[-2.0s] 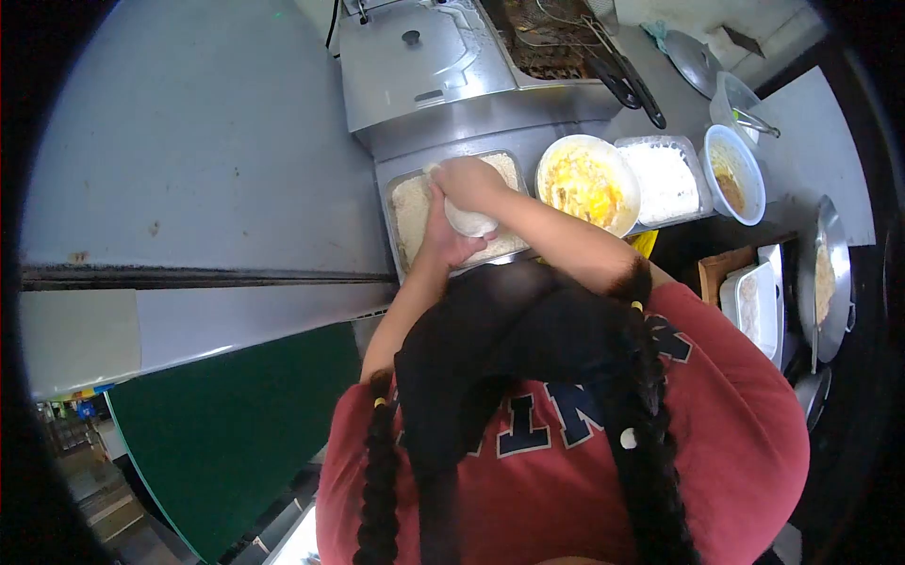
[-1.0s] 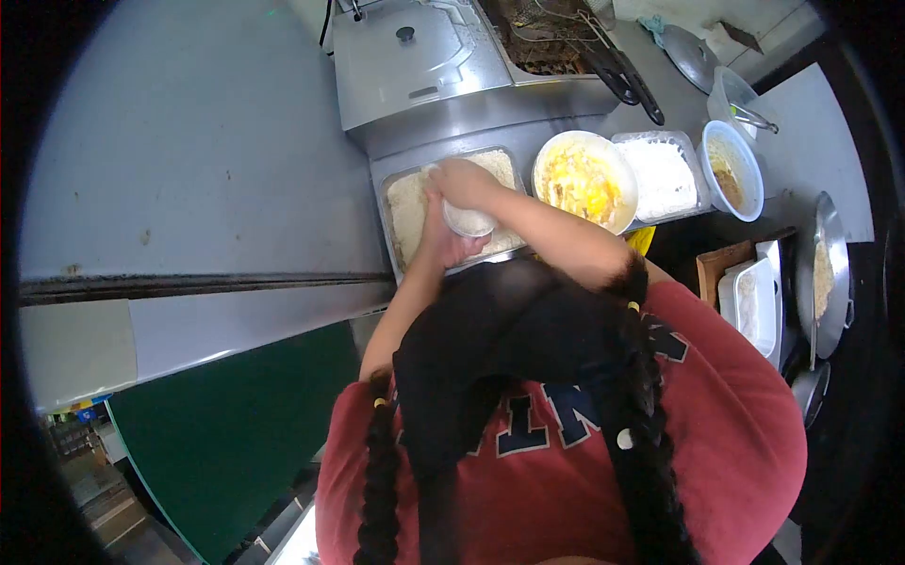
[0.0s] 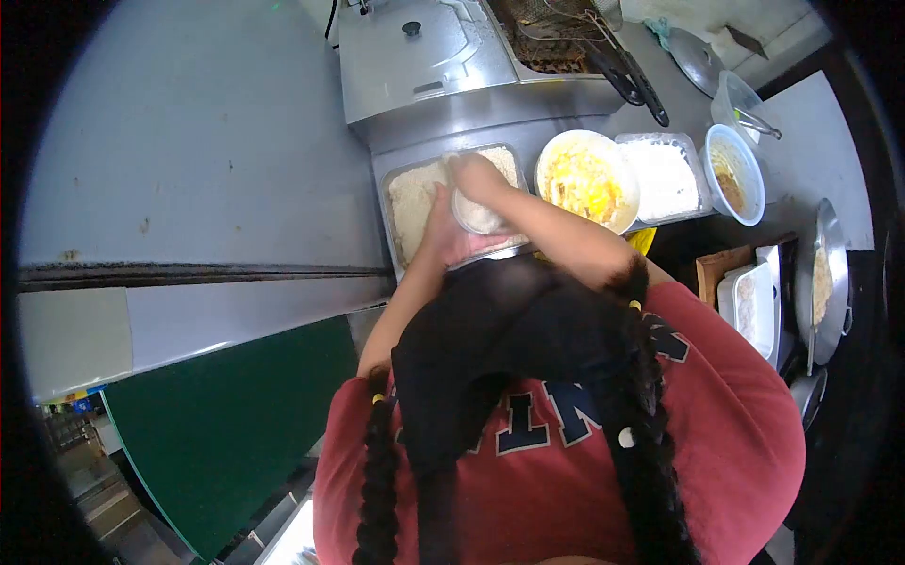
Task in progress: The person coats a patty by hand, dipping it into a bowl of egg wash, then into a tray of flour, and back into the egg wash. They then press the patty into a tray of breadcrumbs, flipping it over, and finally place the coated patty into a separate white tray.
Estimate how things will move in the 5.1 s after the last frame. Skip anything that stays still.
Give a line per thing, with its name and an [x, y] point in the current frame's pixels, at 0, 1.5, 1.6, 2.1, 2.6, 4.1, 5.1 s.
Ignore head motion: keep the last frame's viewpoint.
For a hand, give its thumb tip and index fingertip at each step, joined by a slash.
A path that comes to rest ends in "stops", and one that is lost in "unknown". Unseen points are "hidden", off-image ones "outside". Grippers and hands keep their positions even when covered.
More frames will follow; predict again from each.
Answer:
left hand: [441, 170]/[502, 180] [435, 175]/[487, 179] [439, 173]/[485, 181] [439, 175]/[488, 187] [440, 169]/[478, 162] [442, 167]/[481, 166] [444, 170]/[489, 180]
right hand: [445, 162]/[452, 168] [448, 159]/[456, 164] [441, 158]/[450, 164] [447, 151]/[451, 170] [436, 163]/[437, 156] [433, 159]/[438, 158] [434, 161]/[446, 167]

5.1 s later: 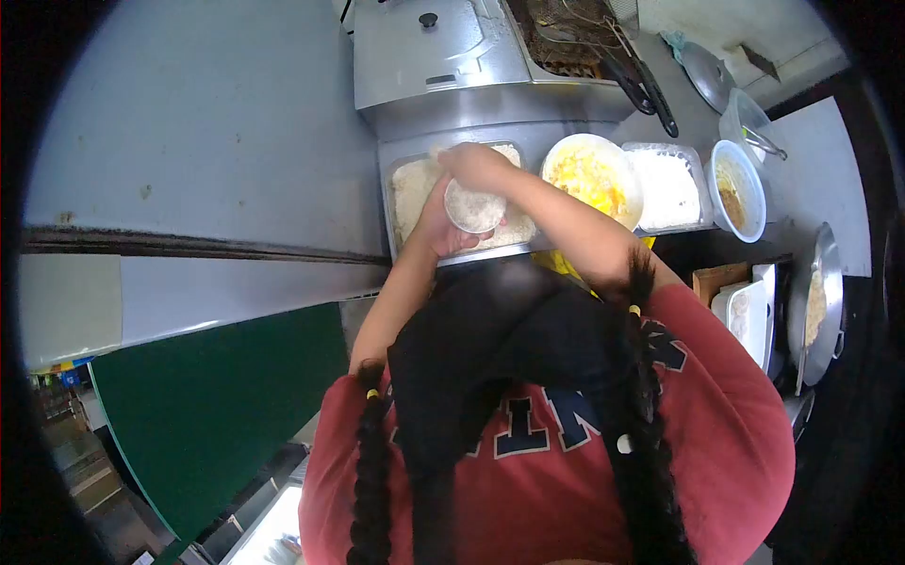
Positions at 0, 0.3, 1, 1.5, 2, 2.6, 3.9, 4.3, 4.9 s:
round breaded patty in a shallow plastic mold: [475, 203] [479, 201] [492, 197] [491, 201] [491, 201] [491, 201] [447, 196] [449, 194] [476, 200]
left hand: [451, 163]/[496, 176] [448, 165]/[497, 180] [457, 190]/[460, 156] [654, 432]/[675, 482] [722, 372]/[759, 396] [663, 307]/[690, 297] [407, 180]/[437, 157] [414, 179]/[441, 159] [435, 169]/[481, 167]
right hand: [442, 154]/[452, 161] [460, 154]/[461, 169] [491, 148]/[492, 166] [476, 153]/[480, 169] [474, 159]/[476, 177] [488, 159]/[485, 163] [487, 179]/[483, 172] [483, 173]/[474, 158] [428, 165]/[437, 165]

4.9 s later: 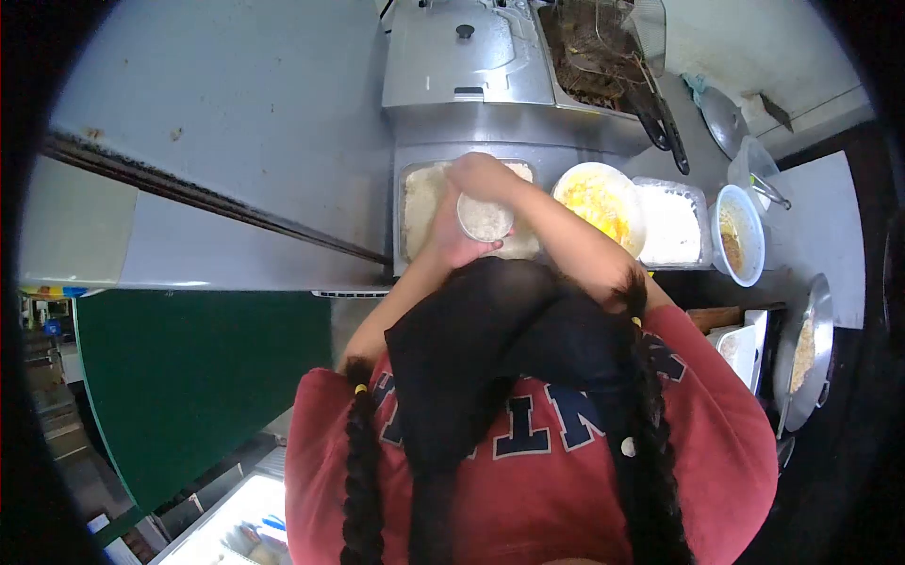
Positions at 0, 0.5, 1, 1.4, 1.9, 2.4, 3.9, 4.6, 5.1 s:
left hand: [452, 175]/[496, 180] [462, 179]/[506, 195] [464, 182]/[507, 202] [461, 181]/[505, 194] [460, 176]/[507, 189] [460, 174]/[509, 191] [479, 173]/[523, 197] [463, 175]/[520, 196] [469, 178]/[527, 207]
right hand: [444, 171]/[452, 173] [456, 169]/[461, 173] [454, 177]/[459, 182] [465, 171]/[472, 178] [483, 155]/[483, 166] [470, 153]/[476, 163] [468, 168]/[477, 171] [476, 170]/[474, 169] [474, 172]/[474, 174]

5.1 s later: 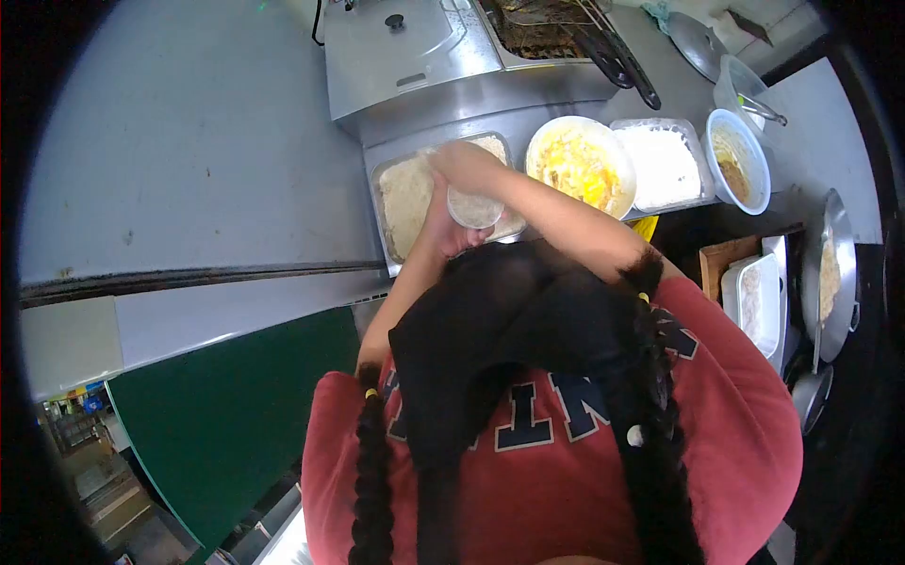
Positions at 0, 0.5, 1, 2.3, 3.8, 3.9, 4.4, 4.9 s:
round breaded patty in a shallow plastic mold: [475, 201] [482, 202] [475, 195] [456, 188] [433, 189] [434, 189] [452, 183] [456, 190]
left hand: [431, 167]/[495, 182] [451, 165]/[508, 181] [444, 163]/[485, 161] [427, 157]/[449, 149] [404, 183]/[431, 156] [404, 180]/[431, 153] [415, 166]/[453, 153] [415, 161]/[465, 159]
right hand: [438, 159]/[440, 160] [429, 161]/[442, 163] [436, 156]/[431, 142] [441, 173]/[435, 153] [424, 175]/[415, 160] [429, 172]/[417, 159] [428, 139]/[440, 145] [440, 144]/[441, 153]

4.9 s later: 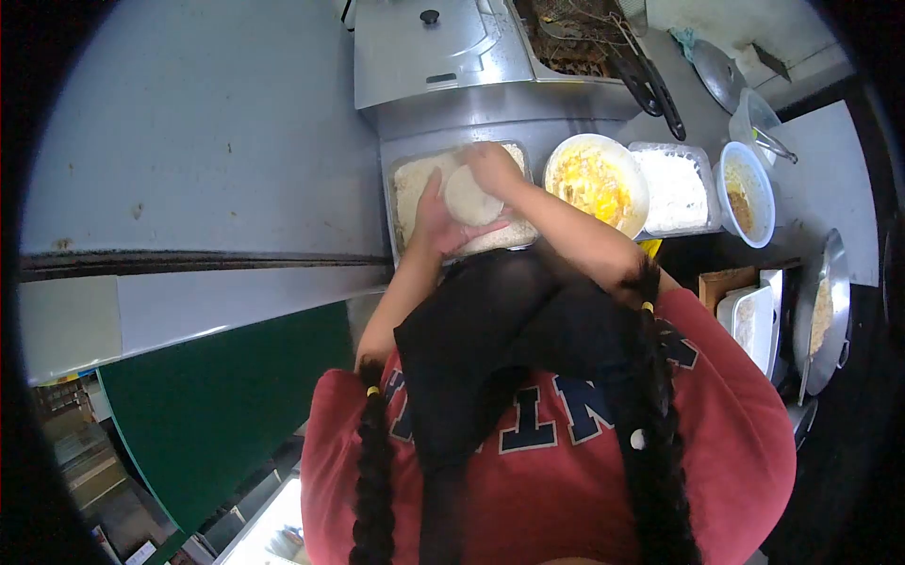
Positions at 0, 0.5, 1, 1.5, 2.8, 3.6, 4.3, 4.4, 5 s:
round breaded patty in a shallow plastic mold: [474, 195] [482, 197] [484, 201] [494, 206] [487, 192] [489, 196] stops
left hand: [438, 161]/[488, 165] [439, 163]/[493, 165] [450, 166]/[501, 175] [454, 161]/[517, 183] [442, 163]/[505, 168] [440, 163]/[495, 160] [438, 163]/[500, 169] stops
right hand: [462, 146]/[462, 155] [467, 141]/[473, 157] [467, 146]/[470, 159] [472, 145]/[477, 155] [457, 145]/[466, 149] [466, 155]/[467, 157] [442, 169]/[452, 168] [454, 169]/[455, 170] [459, 157]/[470, 168]

